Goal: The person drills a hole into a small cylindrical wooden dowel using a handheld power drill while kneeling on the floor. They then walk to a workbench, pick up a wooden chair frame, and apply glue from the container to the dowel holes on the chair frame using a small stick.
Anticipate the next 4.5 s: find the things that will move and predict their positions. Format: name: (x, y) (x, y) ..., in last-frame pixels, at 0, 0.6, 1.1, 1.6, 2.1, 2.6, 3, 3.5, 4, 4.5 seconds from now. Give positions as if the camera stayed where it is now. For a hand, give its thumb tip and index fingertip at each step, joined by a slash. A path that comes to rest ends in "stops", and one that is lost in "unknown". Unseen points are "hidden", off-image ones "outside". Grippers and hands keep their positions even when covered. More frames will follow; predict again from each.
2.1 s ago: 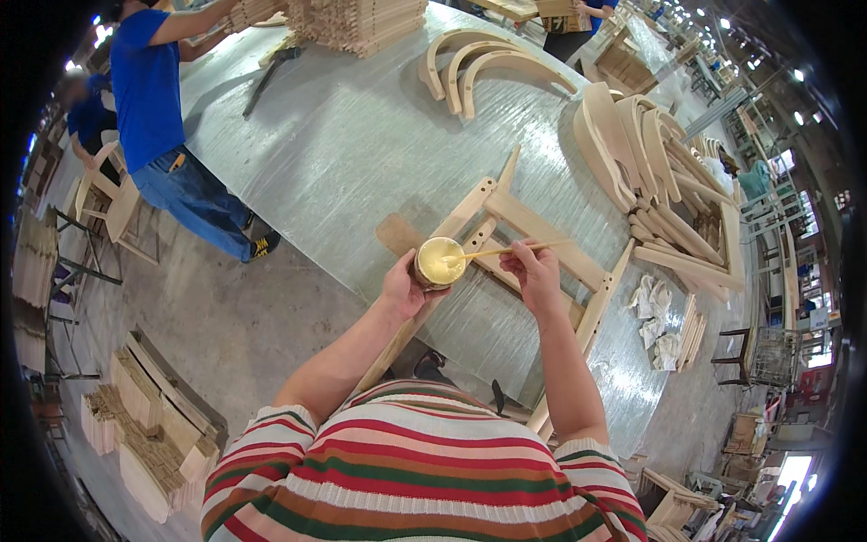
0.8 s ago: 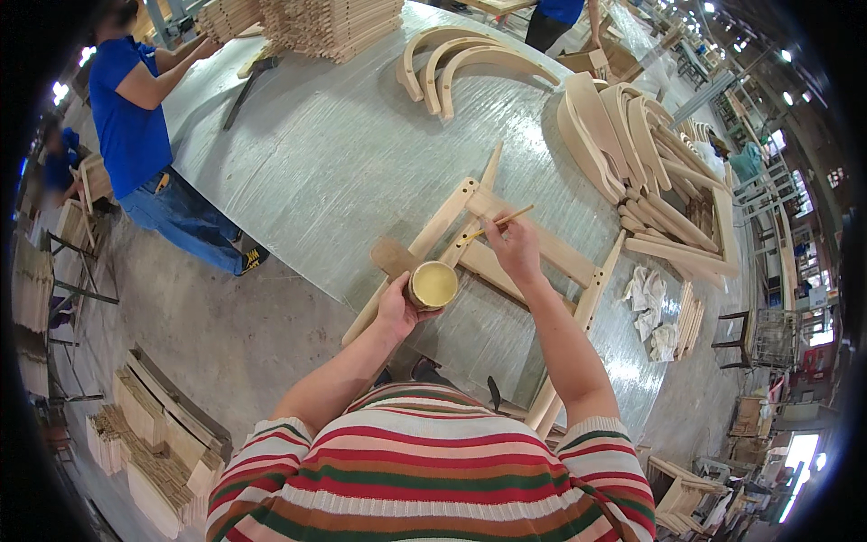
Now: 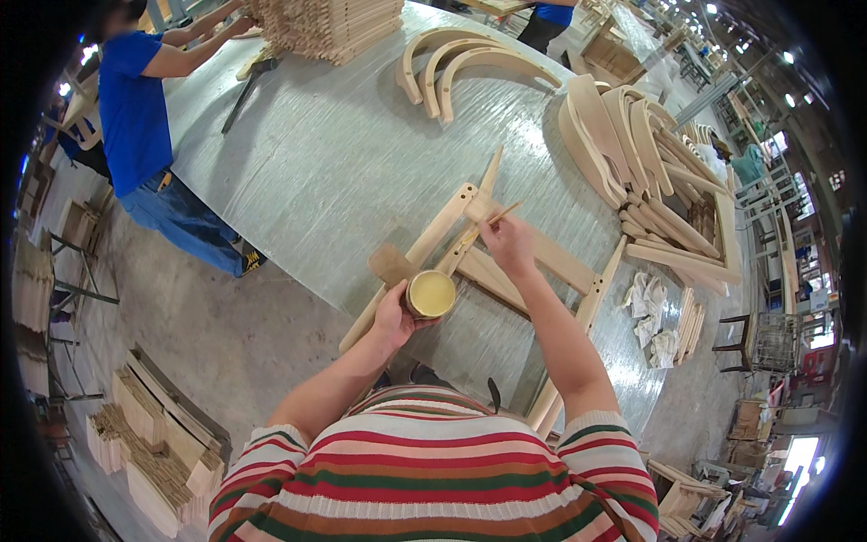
cup of yellow glue: (431, 295) (430, 295) (432, 292) (438, 265) (447, 231) (442, 248) (433, 277) (425, 278) (422, 265) (499, 318)
thin glue stick: (492, 221) (492, 222) (488, 231) (504, 235) (513, 235) (526, 186) (504, 172) (493, 162) (521, 195) (583, 318)
left hand: (405, 282)/(430, 282) (405, 282)/(429, 282) (408, 280)/(432, 280) (412, 254)/(437, 253) (421, 223)/(445, 222) (421, 239)/(443, 236) (411, 265)/(434, 263) (405, 268)/(428, 264) (397, 254)/(420, 250) (479, 297)/(500, 302)
right hand: (482, 222)/(490, 223) (482, 224)/(487, 226) (476, 238)/(488, 240) (495, 234)/(498, 239) (525, 232)/(523, 242) (519, 182)/(521, 190) (490, 175)/(496, 180) (482, 175)/(488, 175) (508, 195)/(509, 196) (579, 313)/(576, 317)

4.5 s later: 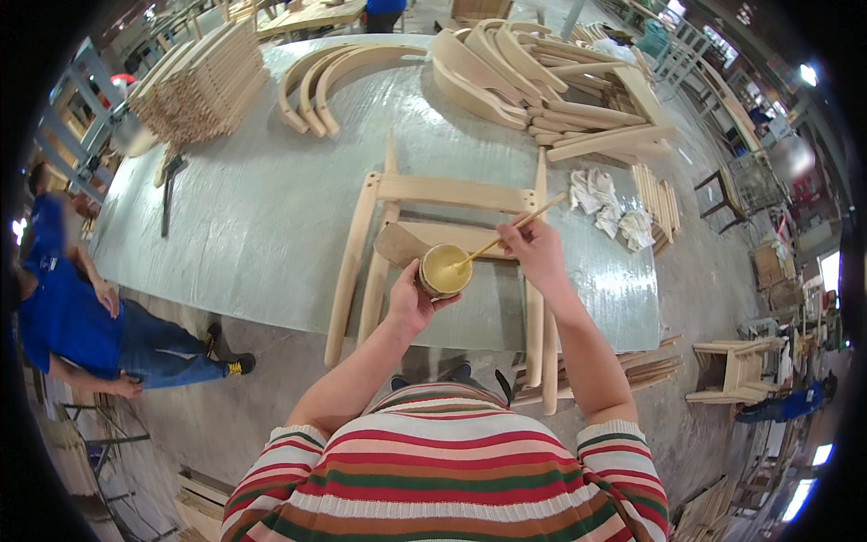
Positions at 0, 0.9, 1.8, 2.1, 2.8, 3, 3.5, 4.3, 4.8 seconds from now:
cup of yellow glue: (444, 271) (529, 235) (498, 262) (494, 267) (488, 269) (491, 268) (491, 253) (527, 245) (530, 244)
thin glue stick: (511, 229) (581, 235) (561, 179) (559, 174) (561, 172) (557, 179) (565, 187) (596, 240) (600, 231)
left hand: (417, 262)/(438, 257) (499, 226)/(519, 227) (473, 252)/(493, 254) (468, 256)/(488, 257) (463, 258)/(483, 259) (465, 258)/(485, 258) (459, 245)/(478, 245) (496, 236)/(516, 236) (503, 234)/(520, 234)
right hand: (502, 226)/(504, 232) (591, 231)/(586, 242) (554, 180)/(559, 183) (553, 174)/(558, 178) (550, 176)/(558, 180) (547, 181)/(555, 187) (552, 195)/(553, 193) (601, 236)/(598, 238) (613, 230)/(610, 231)

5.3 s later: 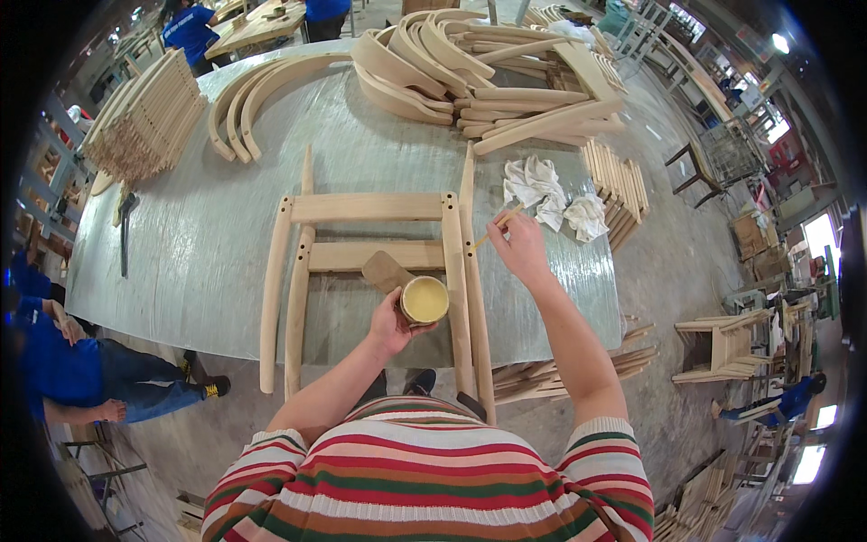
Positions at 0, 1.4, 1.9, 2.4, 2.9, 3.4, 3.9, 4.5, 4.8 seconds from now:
cup of yellow glue: (424, 301) (418, 305) (517, 266) (549, 241) stops
thin glue stick: (499, 225) (484, 229) (584, 292) (591, 299) (580, 281) stops
U-shaped wooden chair leg frame: (367, 207) (367, 207) (367, 207) (367, 207) (367, 207) (311, 221) (229, 246) (175, 259) (198, 284)
H-shaped wooden chair back frame: (375, 256) (375, 256) (375, 256) (375, 256) (375, 256) (322, 264) (244, 292) (182, 302) (192, 295)
left hand: (399, 289)/(424, 288) (392, 297)/(415, 294) (500, 245)/(506, 250) (518, 222)/(510, 226) (307, 338)/(289, 316) (264, 363)/(247, 343) (200, 373)/(189, 360) (152, 352)/(143, 349) (151, 341)/(136, 333)
right hand: (492, 228)/(498, 227) (481, 228)/(486, 229) (593, 301)/(589, 296) (598, 310)/(593, 302) (511, 316)/(509, 308) (428, 336)/(425, 314) (327, 365)/(322, 342) (253, 359)/(239, 329) (283, 378)/(272, 358)

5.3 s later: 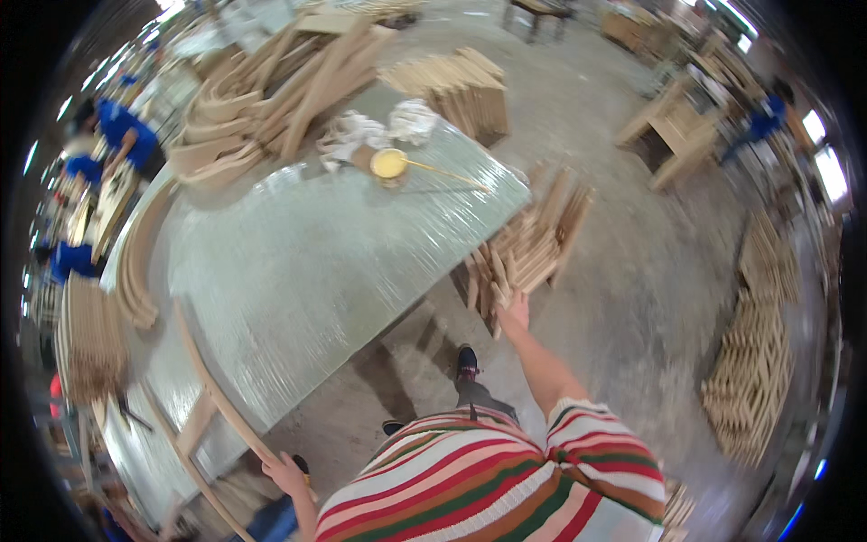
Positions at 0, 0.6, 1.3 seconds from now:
H-shaped wooden chair back frame: (196, 421) (184, 413) (170, 445)
H-shaped wooden chair back frame: (497, 275) (503, 267) (577, 299)
left hand: (280, 452)/(251, 444) (236, 439)/(218, 436) (397, 383)/(386, 361)
right hand: (498, 304)/(514, 284) (505, 289)/(513, 281) (653, 250)/(644, 252)

